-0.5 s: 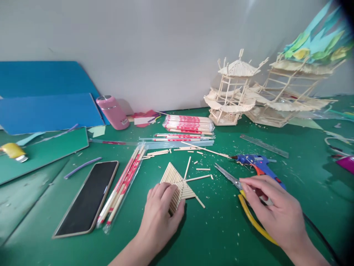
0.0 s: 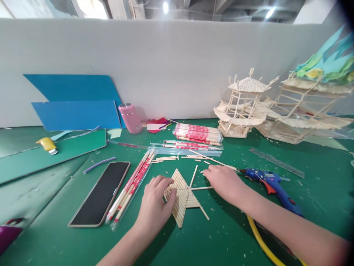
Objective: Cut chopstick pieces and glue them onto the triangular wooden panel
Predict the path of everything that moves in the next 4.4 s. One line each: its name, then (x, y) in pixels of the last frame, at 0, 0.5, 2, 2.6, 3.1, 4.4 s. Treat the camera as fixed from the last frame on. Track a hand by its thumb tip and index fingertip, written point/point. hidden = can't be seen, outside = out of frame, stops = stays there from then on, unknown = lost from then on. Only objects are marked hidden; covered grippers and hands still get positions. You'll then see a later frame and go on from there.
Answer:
short wooden chopstick piece: (203, 172) (207, 199) (191, 211) (191, 210) (190, 210) (196, 207)
left hand: (174, 188)/(176, 186) (181, 192)/(184, 199) (182, 201)/(187, 206) (182, 201)/(187, 207) (183, 204)/(186, 209) (187, 206)/(189, 214)
right hand: (205, 179)/(205, 176) (206, 194)/(205, 203) (198, 213)/(194, 213) (198, 212)/(194, 211) (198, 212)/(193, 211) (209, 212)/(203, 210)

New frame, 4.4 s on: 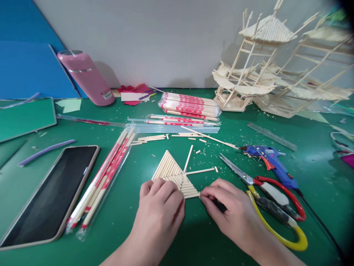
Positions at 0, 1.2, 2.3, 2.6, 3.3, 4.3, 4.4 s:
left hand: (182, 197)/(184, 205) (178, 198)/(181, 201) (182, 198)/(184, 207) (181, 200)/(183, 208) (166, 196)/(177, 201) (177, 201)/(180, 200) (178, 201)/(180, 201)
right hand: (208, 199)/(201, 198) (204, 200)/(200, 203) (200, 200)/(193, 196) (196, 199)/(192, 201) (203, 200)/(199, 202) (198, 201)/(193, 203) (197, 201)/(193, 202)

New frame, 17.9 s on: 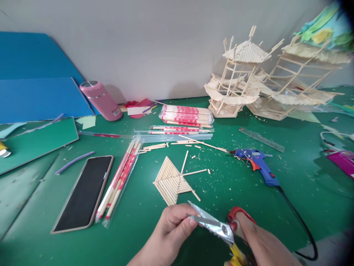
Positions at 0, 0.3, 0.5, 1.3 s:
short wooden chopstick piece: hidden (202, 229) (197, 212) (185, 203)
scissors with red and yellow handles: hidden hidden (242, 202) (247, 183)
left hand: (197, 221)/(205, 222) (200, 226)/(208, 242) (196, 213)/(203, 226) (186, 195)/(188, 198)

